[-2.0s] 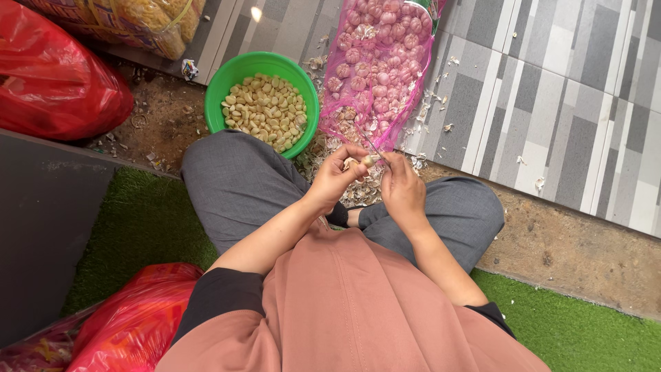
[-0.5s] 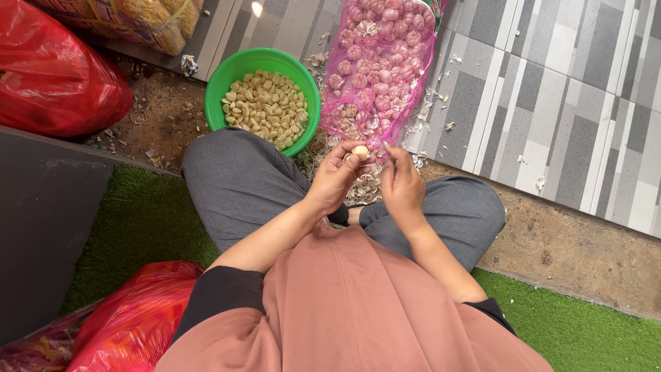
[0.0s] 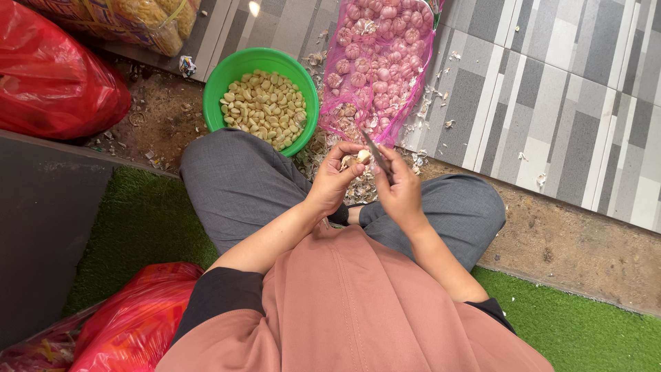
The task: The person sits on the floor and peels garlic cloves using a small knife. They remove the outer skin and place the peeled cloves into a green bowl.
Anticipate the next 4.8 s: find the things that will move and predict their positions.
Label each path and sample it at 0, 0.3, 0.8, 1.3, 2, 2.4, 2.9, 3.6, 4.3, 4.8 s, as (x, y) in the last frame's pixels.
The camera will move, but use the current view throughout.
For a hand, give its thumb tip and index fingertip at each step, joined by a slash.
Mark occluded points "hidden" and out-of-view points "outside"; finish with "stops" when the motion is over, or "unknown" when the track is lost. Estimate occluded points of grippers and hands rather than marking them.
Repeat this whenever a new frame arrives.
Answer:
small knife: (377, 155) (373, 153) (387, 153) (379, 156) (376, 156) (373, 156) (381, 152) (374, 158) (379, 155) (391, 158)
right hand: (375, 167)/(379, 149) (374, 168)/(378, 157) (382, 166)/(384, 151) (381, 165)/(382, 155) (379, 168)/(379, 155) (380, 171)/(381, 153) (382, 169)/(383, 147) (378, 177)/(378, 163) (377, 175)/(376, 165) (390, 170)/(392, 147)

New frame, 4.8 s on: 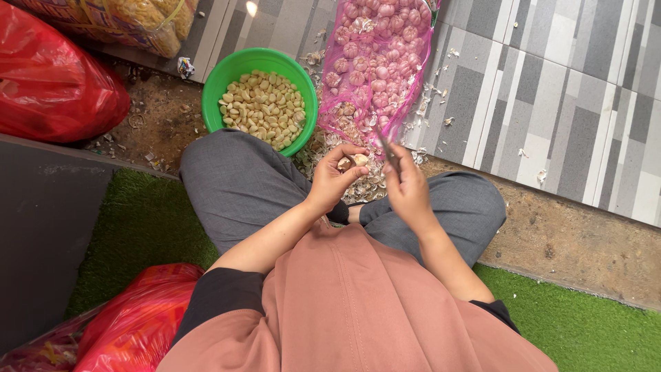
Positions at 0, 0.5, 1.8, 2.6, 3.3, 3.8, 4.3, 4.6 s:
small knife: (389, 155) (362, 164) (390, 148) (364, 159) (378, 151) (395, 152) (387, 154) (365, 164)
right hand: (388, 167)/(391, 144) (376, 180)/(371, 159) (390, 161)/(392, 142) (378, 177)/(373, 157) (382, 168)/(383, 152) (395, 157)/(394, 146) (383, 166)/(390, 145) (379, 178)/(376, 150)

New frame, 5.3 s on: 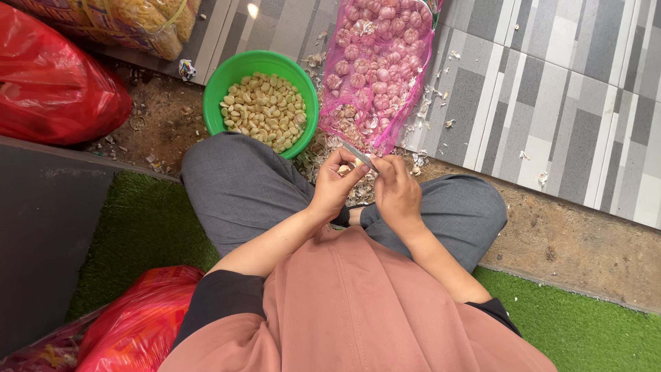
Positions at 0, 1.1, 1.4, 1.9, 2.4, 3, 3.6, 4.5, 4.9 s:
small knife: (362, 159) (364, 165) (375, 161) (362, 164) (384, 158) (389, 154) (387, 161) (378, 161) (376, 163)
slender garlic clove: (344, 168) hidden hidden hidden hidden hidden (368, 155) (364, 162) (371, 179)
left hand: (367, 167)/(359, 164) (358, 160)/(357, 161) (362, 163)/(357, 165) (359, 165)/(362, 163) (356, 159)/(354, 162) (330, 130)/(331, 117) (367, 157)/(364, 148) (368, 163)/(361, 162) (366, 171)/(363, 169)
right hand: (380, 175)/(377, 157) (377, 180)/(377, 154) (380, 173)/(381, 148) (378, 177)/(377, 162) (384, 169)/(387, 148) (386, 172)/(391, 154) (382, 172)/(383, 155) (373, 178)/(373, 168) (370, 179)/(370, 168)

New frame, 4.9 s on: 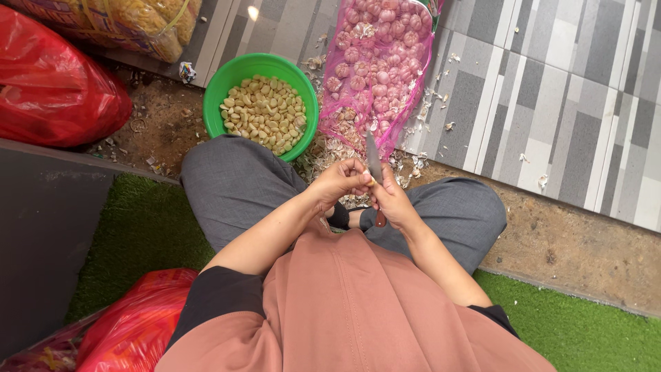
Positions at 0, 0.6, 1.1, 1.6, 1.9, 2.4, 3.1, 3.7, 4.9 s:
small knife: (375, 165) (400, 162) (375, 161) (397, 152) (395, 165) (374, 163) (380, 159) (372, 162) (379, 162)
slender garlic clove: (370, 181) (357, 158) (367, 166) (377, 175) (364, 159) stops
left hand: (365, 172)/(362, 170) (361, 162)/(364, 156) (370, 173)/(366, 165) (376, 182)/(378, 171) (361, 162)/(364, 151) (364, 167)/(360, 156) (368, 170)/(364, 158) (366, 171)/(362, 161) (362, 168)/(360, 160)
right hand: (370, 181)/(369, 170) (387, 170)/(389, 161) (376, 175)/(377, 164) (396, 168)/(396, 162) (390, 169)/(391, 169) (378, 178)/(379, 151) (384, 168)/(381, 154) (377, 176)/(377, 158) (380, 177)/(379, 151)

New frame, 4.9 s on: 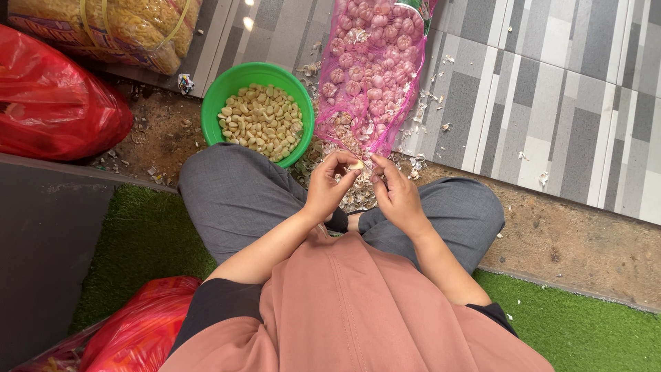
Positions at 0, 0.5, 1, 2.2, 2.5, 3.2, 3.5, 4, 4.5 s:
small knife: (374, 165) (362, 163) (374, 159) (393, 159) (385, 165) (378, 185) (380, 182) (371, 165) (371, 146)
small garlic cluster: hidden hidden hidden hidden hidden hidden hidden (316, 117) (342, 140)
left hand: (357, 172)/(355, 164) (356, 172)/(355, 167) (351, 165)/(355, 161) (366, 168)/(367, 176) (301, 121)/(302, 121) (301, 138)/(304, 133) (294, 141)/(296, 135) (320, 114)/(314, 109) (340, 151)/(340, 135)
right hand: (375, 180)/(374, 155) (374, 178)/(371, 164) (376, 175)/(373, 164) (381, 167)/(383, 170) (376, 176)/(379, 180) (374, 195)/(385, 180) (375, 193)/(384, 181) (365, 177)/(366, 171) (363, 160)/(367, 139)

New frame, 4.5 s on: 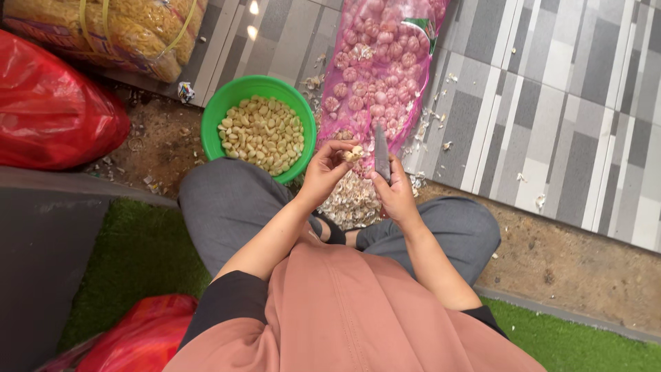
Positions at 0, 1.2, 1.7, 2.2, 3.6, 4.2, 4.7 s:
small knife: (382, 160) (385, 181) (393, 171) (399, 169) (407, 168) (401, 177) (372, 178)
small garlic cluster: (353, 153) (370, 182) (371, 176) (375, 181) (390, 176) (372, 179) (369, 182)
left hand: (351, 164)/(351, 148) (374, 194)/(372, 173) (371, 178)/(371, 169) (374, 186)/(374, 176) (321, 136)/(322, 126) (367, 176)/(371, 177) (364, 177)/(364, 182)
right hand: (373, 173)/(378, 152) (378, 201)/(379, 171) (377, 186)/(387, 167) (379, 184)/(379, 170) (391, 180)/(390, 167) (385, 187)/(385, 175) (380, 194)/(380, 177)

